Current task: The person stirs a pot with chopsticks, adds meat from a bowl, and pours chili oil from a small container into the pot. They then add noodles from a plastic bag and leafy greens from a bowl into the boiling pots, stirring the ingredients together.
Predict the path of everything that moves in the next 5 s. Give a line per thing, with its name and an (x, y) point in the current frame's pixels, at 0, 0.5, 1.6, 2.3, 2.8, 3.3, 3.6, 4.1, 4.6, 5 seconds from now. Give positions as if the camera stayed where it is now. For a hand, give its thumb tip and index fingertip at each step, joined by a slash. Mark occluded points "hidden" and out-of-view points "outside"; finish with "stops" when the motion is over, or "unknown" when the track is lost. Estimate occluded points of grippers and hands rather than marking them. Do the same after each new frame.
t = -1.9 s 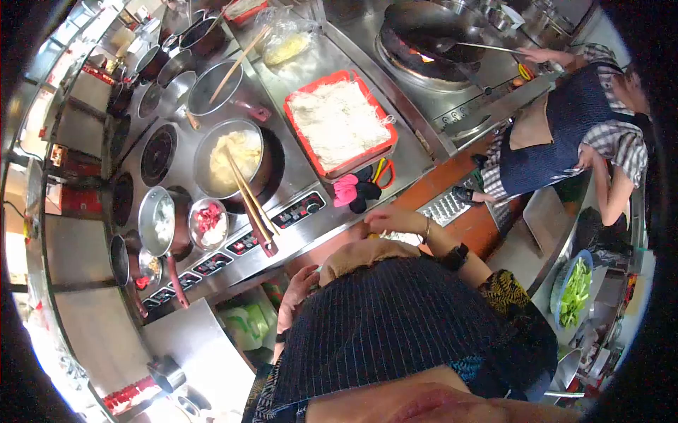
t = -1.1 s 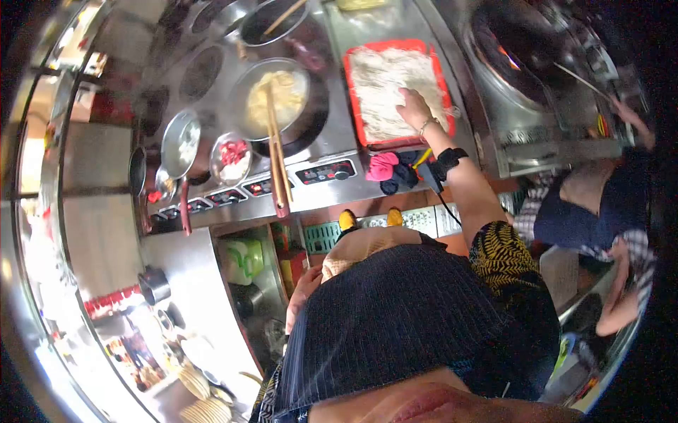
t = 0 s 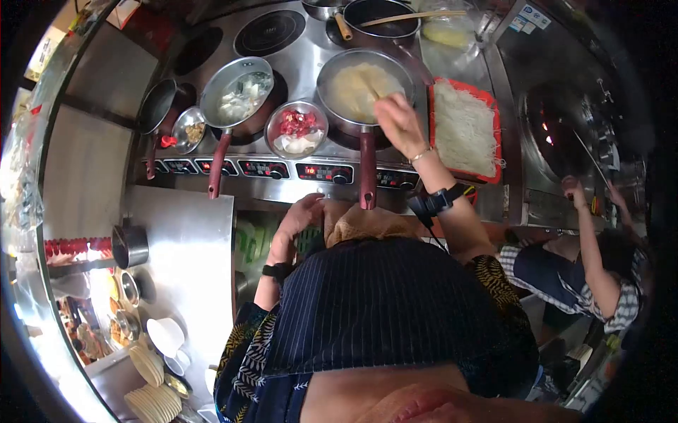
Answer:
long wooden chopsticks: (383, 104) (406, 118) (435, 111) (437, 121) (449, 110) (426, 129) (433, 118) (414, 133) (394, 119) (415, 144)
left hand: (323, 205)/(323, 198) (366, 168)/(376, 169) (355, 167)/(361, 171) stops
right hand: (381, 115)/(379, 109) (399, 115)/(395, 112) (437, 103)/(432, 101) (454, 122)/(448, 120) (483, 125)/(474, 120) (423, 126)/(422, 122) (431, 111)/(426, 107) (391, 126)/(388, 123) (393, 129)/(391, 124) (403, 141)/(401, 136)

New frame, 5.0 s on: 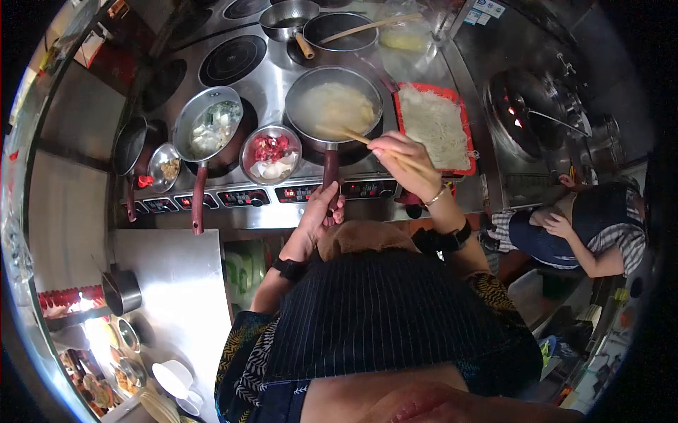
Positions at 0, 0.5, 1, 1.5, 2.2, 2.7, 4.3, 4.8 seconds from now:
long wooden chopsticks: (390, 152) (414, 143) (437, 143) (387, 121) (429, 121) (438, 94) (423, 177) (428, 180)
maroon-handled saucepan of pale yellow food: (334, 106) (334, 104) (336, 106) (334, 105) (335, 108) (335, 107) (343, 107) (351, 107)
right hand: (379, 152)/(376, 147) (410, 134)/(407, 131) (445, 136)/(439, 134) (419, 127)/(411, 126) (466, 148)/(458, 143) (487, 137)/(476, 128) (415, 178)/(415, 169) (433, 186)/(424, 178)

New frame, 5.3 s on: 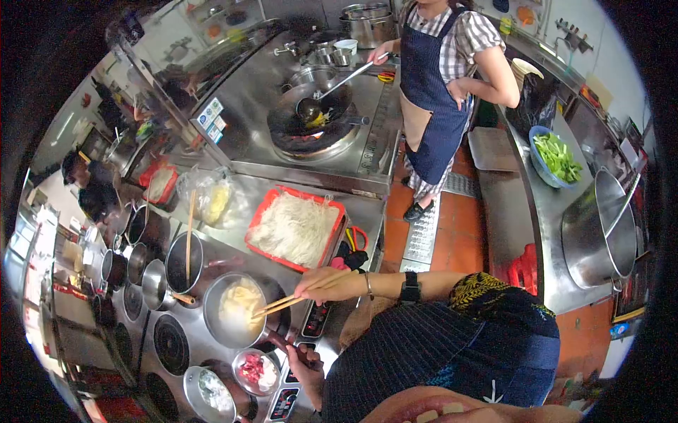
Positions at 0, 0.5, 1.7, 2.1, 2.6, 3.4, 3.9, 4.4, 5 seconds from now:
long wooden chopsticks: (299, 296) (304, 296) (301, 300) (300, 301) (291, 307) (275, 293) (265, 320) (263, 311) (262, 304)
right hand: (306, 297)/(300, 297) (310, 298)/(304, 299) (311, 301)/(305, 301) (308, 303)/(301, 304) (298, 309)/(292, 308) (272, 296)/(265, 294) (261, 323)/(259, 322) (254, 317)/(252, 317) (250, 314)/(252, 314)

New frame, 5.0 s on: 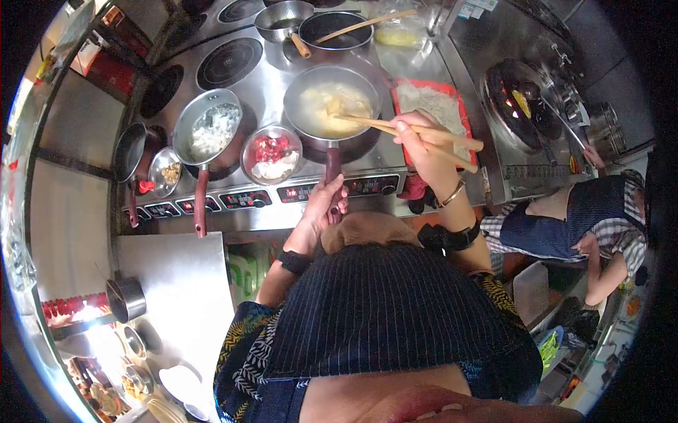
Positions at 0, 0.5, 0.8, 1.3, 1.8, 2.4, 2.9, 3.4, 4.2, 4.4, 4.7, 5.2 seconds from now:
long wooden chopsticks: (413, 135) (399, 136) (379, 155) (435, 164) (444, 177) (454, 166) (396, 156) (364, 164) (523, 193) (538, 193) (557, 204) (570, 213)
steel bowl of red meat and white slices: (272, 155) (272, 155) (272, 155) (272, 155) (272, 155) (272, 155) (272, 155) (256, 166) (405, 114) (440, 112) (464, 115) (500, 135)
left hand: (341, 176)/(344, 176) (342, 176)/(343, 178) (342, 176)/(346, 175) (343, 176)/(348, 175) (344, 177)/(348, 175) (328, 183)/(332, 180) (264, 179)/(263, 180) (244, 196)/(244, 189) (386, 137)/(384, 130) (423, 130)/(421, 123) (451, 131)/(448, 124) (486, 143)/(486, 135)
right hand: (393, 126)/(390, 128) (385, 132)/(384, 131) (369, 153)/(367, 149) (423, 162)/(419, 157) (439, 186)/(436, 178) (454, 170)/(442, 161) (420, 158)/(408, 155) (381, 163)/(372, 164) (551, 229)/(538, 216) (560, 232)/(549, 219) (574, 223)/(564, 217) (582, 231)/(575, 226)

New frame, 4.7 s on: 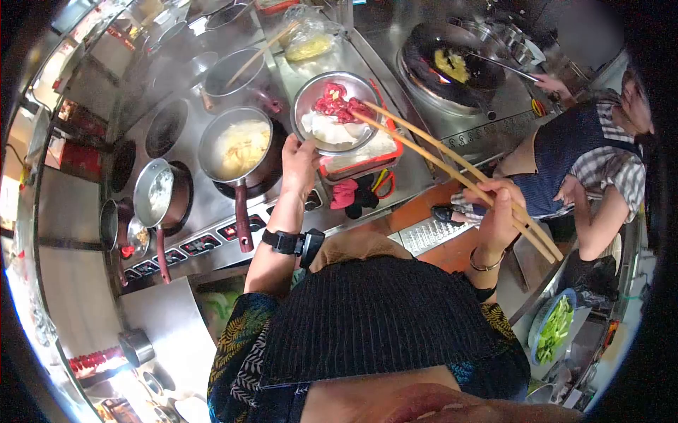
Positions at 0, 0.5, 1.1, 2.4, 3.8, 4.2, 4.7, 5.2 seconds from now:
long wooden chopsticks: (461, 171) (495, 175) (499, 174) (526, 108) (515, 152) (516, 139) (514, 154) (495, 136)
steel bowl of red meat and white slices: (336, 112) (392, 114) (409, 113) (431, 101) (425, 102) (425, 102) (420, 105) (401, 107)
left hand: (315, 137)/(316, 130) (365, 132)/(366, 123) (388, 126)/(391, 118) (415, 111)/(410, 109) (404, 116)/(403, 110) (406, 115)/(404, 109) (400, 119)/(400, 114) (376, 124)/(378, 116)
right hand: (497, 189)/(482, 185) (523, 193)/(510, 188) (527, 185)/(515, 182) (534, 105)/(529, 103) (536, 159)/(526, 157) (554, 159)/(542, 156) (544, 160)/(531, 159) (540, 152)/(527, 149)

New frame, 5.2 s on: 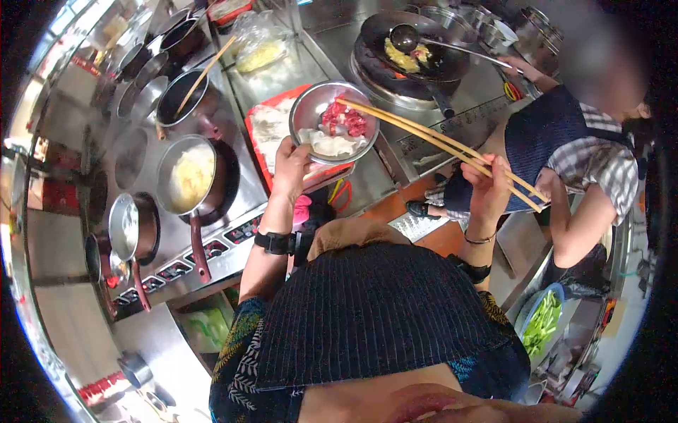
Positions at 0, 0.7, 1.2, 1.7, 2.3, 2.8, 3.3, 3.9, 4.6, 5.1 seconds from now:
long wooden chopsticks: (445, 144) (451, 135) (468, 127) (498, 102) (460, 127) (356, 146) (279, 165) (197, 183) (201, 181) (212, 180)
steel bowl of red meat and white slices: (334, 122) (333, 120) (357, 106) (365, 109) (335, 129) (192, 221) (163, 265) (153, 249) stops
left hand: (307, 146)/(310, 135) (308, 143)/(310, 134) (331, 128)/(332, 122) (336, 130)/(337, 125) (300, 154)/(302, 145) (182, 255)/(180, 247) (173, 277)/(171, 276) (181, 261)/(184, 255) (202, 255)/(202, 249) (203, 255)/(203, 255)
right hand: (502, 159)/(486, 156) (502, 145)/(487, 141) (516, 143)/(502, 139) (520, 110)/(512, 105) (513, 142)/(495, 137) (432, 141)/(410, 140) (321, 145)/(307, 147) (192, 184)/(192, 181) (190, 180)/(191, 180) (203, 176)/(203, 176)

